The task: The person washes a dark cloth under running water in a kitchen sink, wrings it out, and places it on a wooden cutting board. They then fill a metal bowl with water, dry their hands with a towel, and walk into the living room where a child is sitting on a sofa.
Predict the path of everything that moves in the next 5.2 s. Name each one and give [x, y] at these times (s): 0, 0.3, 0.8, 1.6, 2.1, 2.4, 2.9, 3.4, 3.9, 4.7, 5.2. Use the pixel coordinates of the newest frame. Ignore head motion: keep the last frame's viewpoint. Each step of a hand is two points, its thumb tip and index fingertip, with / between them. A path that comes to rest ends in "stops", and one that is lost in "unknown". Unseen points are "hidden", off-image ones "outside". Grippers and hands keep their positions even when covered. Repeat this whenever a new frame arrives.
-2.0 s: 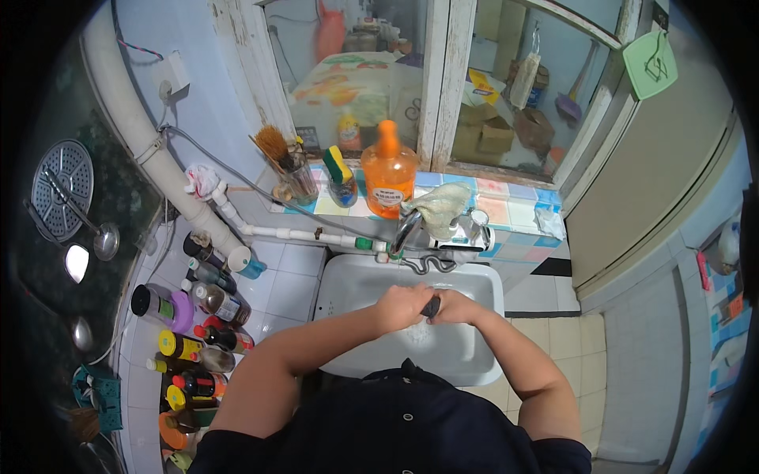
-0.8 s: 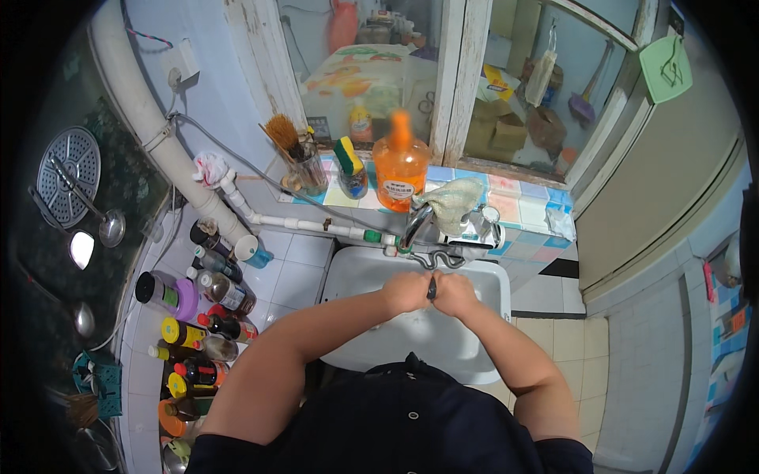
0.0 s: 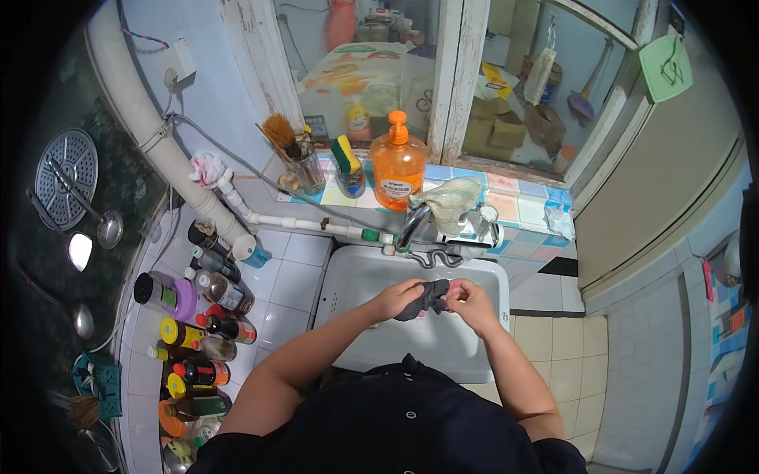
dark grey cloth: [425, 299] [426, 294] [415, 273] [379, 278] [387, 280] [391, 275] [384, 283] [385, 271] [379, 276] [334, 281] [375, 288]
left hand: [422, 288]/[429, 285] [415, 281]/[427, 278] [364, 264]/[373, 259] [359, 250]/[374, 250] [385, 267]/[388, 262] [374, 266]/[369, 251] [367, 258]/[367, 251] [340, 240]/[344, 238] [320, 244]/[325, 245] [273, 251]/[285, 250] [308, 254]/[317, 252]
right hand: [443, 299]/[445, 285] [450, 302]/[447, 287] [501, 287]/[499, 285] [504, 238]/[504, 226] [444, 269]/[455, 249] [406, 271]/[406, 259] [403, 274]/[399, 262] [430, 275]/[443, 268] [442, 271]/[450, 270] [410, 276]/[409, 270] [448, 270]/[447, 270]

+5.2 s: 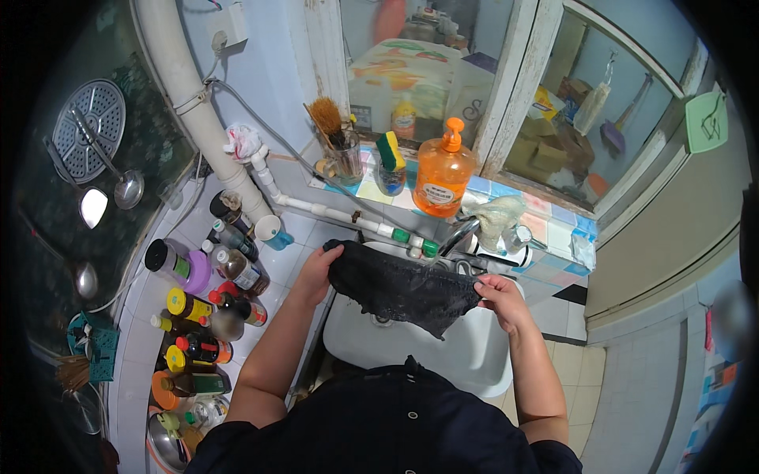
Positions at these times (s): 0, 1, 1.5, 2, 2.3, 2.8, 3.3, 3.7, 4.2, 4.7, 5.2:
dark grey cloth: [403, 290] [412, 299] [409, 284] [415, 290] [405, 294] [411, 292] [403, 293] [399, 300] [390, 299] [386, 301] [411, 296]
left hand: [340, 246]/[349, 246] [406, 281]/[410, 265] [378, 258]/[396, 253] [406, 268]/[422, 277] [394, 271]/[408, 277] [387, 255]/[400, 261] [392, 258]/[405, 267] [380, 261]/[394, 270] [371, 262]/[383, 271] [370, 266]/[380, 273] [394, 260]/[407, 269]
right hand: [478, 284]/[476, 283] [429, 274]/[422, 270] [445, 280]/[431, 277] [389, 315]/[404, 312] [414, 280]/[420, 278] [435, 287]/[415, 289] [535, 249]/[542, 234] [522, 249]/[528, 256] [452, 283]/[445, 289] [509, 257]/[513, 244] [434, 324]/[453, 286]

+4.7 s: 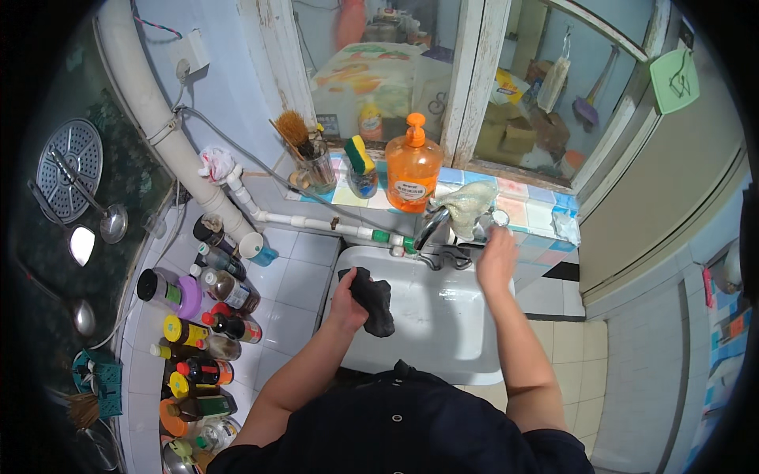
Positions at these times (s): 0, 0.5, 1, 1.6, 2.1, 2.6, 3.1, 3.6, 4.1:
dark grey cloth: [374, 301] [396, 293] [427, 299] [420, 292] [420, 304] [426, 299] [409, 288] [419, 300] [419, 286]
left hand: [354, 269]/[365, 275] [375, 260]/[388, 267] [380, 282]/[382, 271] [424, 303]/[431, 299] [421, 328]/[425, 320] [413, 288]/[428, 279] [405, 300]/[413, 291] [412, 322]/[415, 306] [408, 286]/[411, 272]
right hand: [490, 243]/[493, 230] [424, 318]/[438, 279] [436, 289]/[421, 275] [442, 290]/[436, 270] [443, 298]/[434, 284] [422, 312]/[423, 308] [437, 307]/[426, 273] [437, 299]/[436, 287] [414, 305]/[414, 296]

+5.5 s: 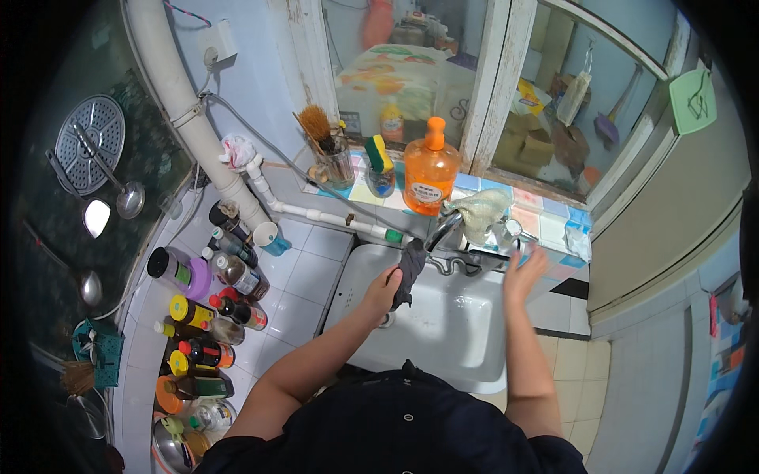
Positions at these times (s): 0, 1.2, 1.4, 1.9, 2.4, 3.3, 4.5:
dark grey cloth: [409, 270] [413, 286] [399, 287] [410, 286] [426, 300] [404, 290] [402, 284]
left hand: [397, 270]/[402, 268] [399, 284]/[398, 273] [366, 252]/[372, 253] [353, 240]/[358, 240] [389, 273]/[379, 251] [402, 250]/[408, 253] [411, 296]/[416, 292]
right hand: [517, 252]/[532, 244] [430, 277]/[422, 282] [425, 288]/[420, 295] [462, 317]/[467, 316] [476, 270]/[471, 270] [408, 281]/[414, 259] [417, 277]/[426, 252]

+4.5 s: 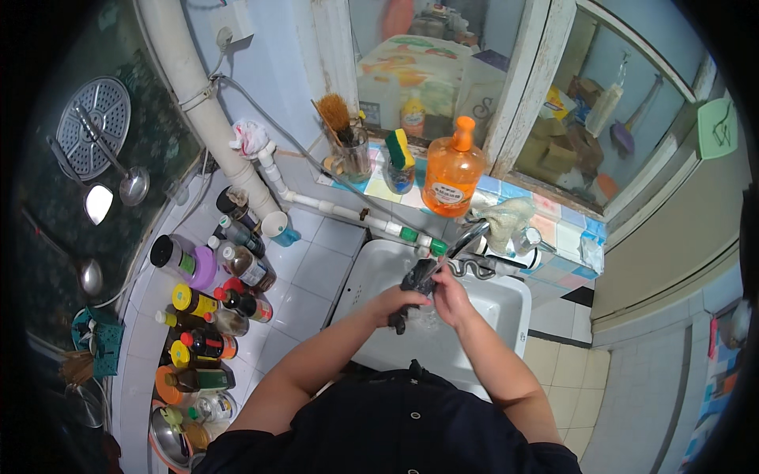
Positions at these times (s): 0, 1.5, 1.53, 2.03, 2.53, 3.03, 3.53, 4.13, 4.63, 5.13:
dark grey cloth: [415, 286] [405, 289] [405, 291] [433, 280] [441, 282] [417, 293] [401, 291] [421, 307] [426, 309] [429, 299]
left hand: [424, 299]/[429, 294] [402, 285]/[412, 291] [403, 288]/[414, 295] [424, 297]/[430, 273] [422, 291]/[429, 271] [415, 305]/[412, 303] [402, 297]/[400, 301] [411, 325]/[409, 315] [407, 315]/[414, 299] [424, 302]/[420, 287]
right hand: [431, 280]/[440, 254] [440, 287]/[425, 263] [438, 286]/[424, 265] [445, 287]/[446, 279] [441, 298]/[444, 289] [543, 253]/[548, 249] [530, 261]/[538, 257] [433, 315]/[432, 301] [420, 328]/[423, 321] [436, 307]/[437, 296]

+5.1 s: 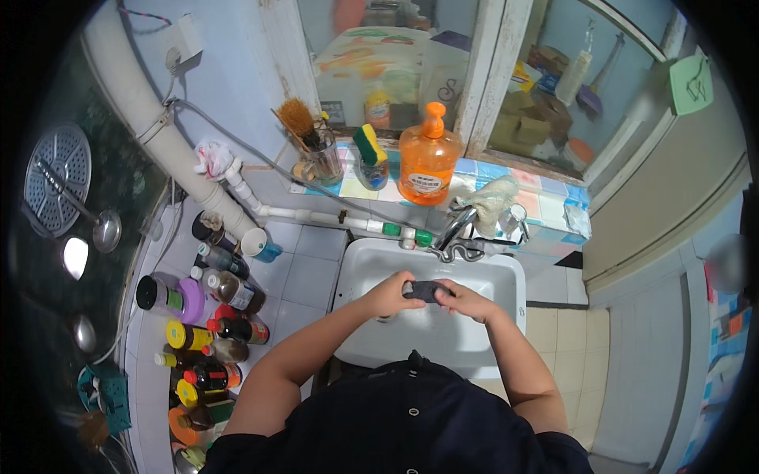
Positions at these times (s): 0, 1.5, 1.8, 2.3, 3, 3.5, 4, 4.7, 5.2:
dark grey cloth: [425, 292] outside [617, 471] [656, 450] hidden hidden hidden hidden hidden
left hand: [420, 296]/[414, 281] [613, 468]/[616, 473] [638, 458]/[635, 458] [685, 422]/[680, 424] unknown
right hand: [433, 299]/[432, 287] outside outside outside outside outside unknown

